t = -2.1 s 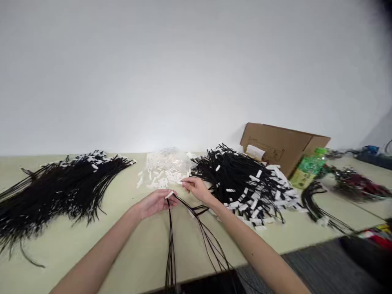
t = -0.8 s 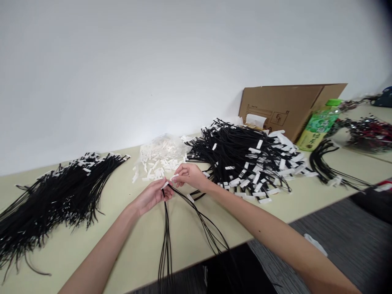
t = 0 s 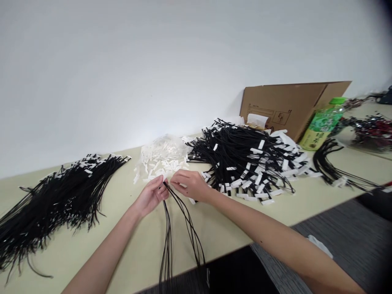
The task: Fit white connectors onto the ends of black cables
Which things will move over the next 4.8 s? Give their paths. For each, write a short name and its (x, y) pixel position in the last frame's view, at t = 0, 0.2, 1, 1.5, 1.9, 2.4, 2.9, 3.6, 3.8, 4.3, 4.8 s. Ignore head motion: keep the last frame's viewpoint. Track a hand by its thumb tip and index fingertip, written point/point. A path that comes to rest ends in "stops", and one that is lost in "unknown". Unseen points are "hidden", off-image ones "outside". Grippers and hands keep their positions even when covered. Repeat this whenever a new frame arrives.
right hand: (173, 184)/(171, 184) (172, 188)/(169, 188) (220, 133)/(218, 130) (176, 178)/(177, 179) (176, 178)/(177, 179) (176, 179)/(179, 181) (175, 178)/(178, 180) (176, 180)/(177, 184) (177, 178)/(178, 182) (177, 175)/(173, 172) (172, 187)/(170, 188)

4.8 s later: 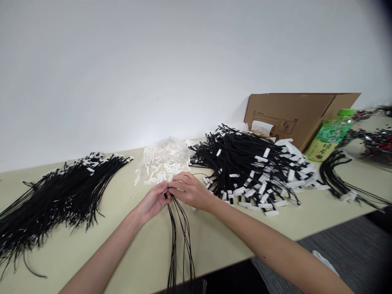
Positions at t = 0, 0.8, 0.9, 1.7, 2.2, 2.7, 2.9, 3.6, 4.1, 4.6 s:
bunch of black cables: (171, 207) (167, 204) (167, 204) (168, 200) (168, 199) (168, 199) (167, 200) (170, 206) stops
small white connector: (168, 180) (164, 178) (163, 178) (162, 175) (162, 175) (161, 175) (162, 176) (170, 181) stops
left hand: (170, 186)/(170, 185) (165, 180)/(166, 184) (164, 180)/(165, 184) (163, 178)/(164, 184) (162, 178)/(163, 185) (163, 178)/(163, 184) (163, 178)/(163, 184) (170, 183)/(170, 191) stops
right hand: (175, 191)/(173, 192) (215, 143)/(212, 141) (211, 147)/(209, 140) (183, 177)/(185, 182) (183, 177)/(185, 182) (182, 178)/(185, 183) (183, 179)/(182, 182) (180, 184)/(179, 186) (178, 180)/(178, 184) (179, 179)/(178, 184)

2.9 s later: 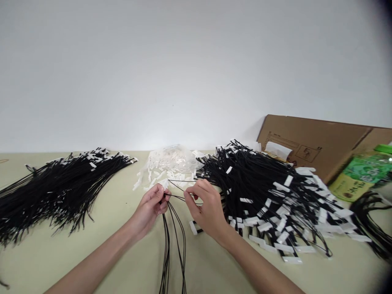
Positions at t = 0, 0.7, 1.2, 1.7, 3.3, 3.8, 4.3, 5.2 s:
bunch of black cables: (167, 216) (169, 224) (168, 220) (169, 224) (167, 219) (166, 214) stops
small white connector: (165, 185) (174, 193) (174, 191) (176, 191) (171, 188) stops
left hand: (167, 189)/(165, 194) (173, 196)/(171, 205) (173, 193)/(172, 204) (174, 194)/(174, 205) (172, 193)/(172, 195) stops
right hand: (189, 193)/(188, 198) (185, 199)/(184, 201) (184, 194)/(182, 199) (184, 193)/(182, 198) (227, 159)/(219, 160) (190, 188)/(190, 190) (190, 191)/(190, 192) (189, 189)/(189, 194)

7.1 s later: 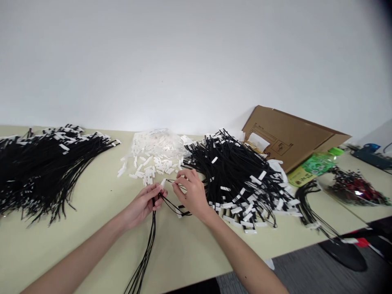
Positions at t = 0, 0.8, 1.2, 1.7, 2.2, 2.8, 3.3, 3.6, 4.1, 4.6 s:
right hand: (176, 185)/(175, 186) (175, 185)/(175, 190) (174, 189)/(174, 192) (174, 190)/(175, 194) stops

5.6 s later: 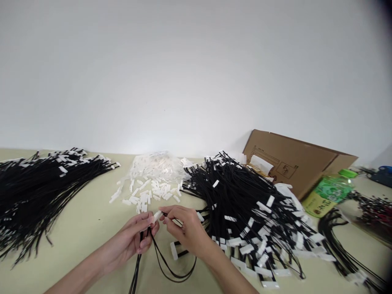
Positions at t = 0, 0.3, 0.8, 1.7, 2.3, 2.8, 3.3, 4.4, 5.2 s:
bunch of black cables: (141, 250) (140, 250) (141, 248) (141, 252) (143, 253) (148, 256) (148, 256) (141, 256) (148, 255)
small white connector: (157, 216) (156, 215) (156, 216) (158, 216) (157, 214) (151, 211) (152, 211) (152, 209) (153, 207)
left hand: (155, 218)/(155, 223) (154, 219)/(151, 225) (154, 220)/(151, 227) (155, 221)/(151, 230) (155, 219)/(155, 224) (152, 215)/(154, 214) (153, 215)/(153, 216) (155, 215)/(152, 217) (155, 216)/(149, 218)
right hand: (169, 222)/(166, 228) (169, 223)/(167, 229) (170, 224)/(170, 228) (169, 222)/(169, 228) (168, 215)/(167, 218) (156, 235)/(147, 232) (154, 237)/(149, 234) (221, 181)/(219, 172) (172, 216)/(173, 219)

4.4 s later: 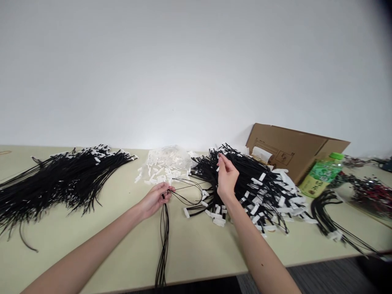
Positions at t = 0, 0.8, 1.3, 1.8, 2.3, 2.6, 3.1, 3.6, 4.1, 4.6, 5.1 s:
left hand: (172, 185)/(169, 188) (172, 183)/(169, 186) (172, 184)/(171, 190) (172, 184)/(172, 190) (172, 186)/(173, 191) (174, 187)/(174, 194) (176, 190)/(175, 196) (168, 181)/(168, 181) (168, 182)/(169, 182) (168, 181)/(168, 182) (169, 183)/(166, 187)
right hand: (220, 159)/(220, 154) (185, 181)/(186, 185) (186, 181)/(188, 187) (183, 184)/(184, 189) (184, 184)/(183, 186) (185, 183)/(184, 187) (184, 185)/(186, 191) (178, 195)/(172, 191) (175, 196)/(170, 194) (187, 177)/(183, 177) (210, 164)/(207, 161)

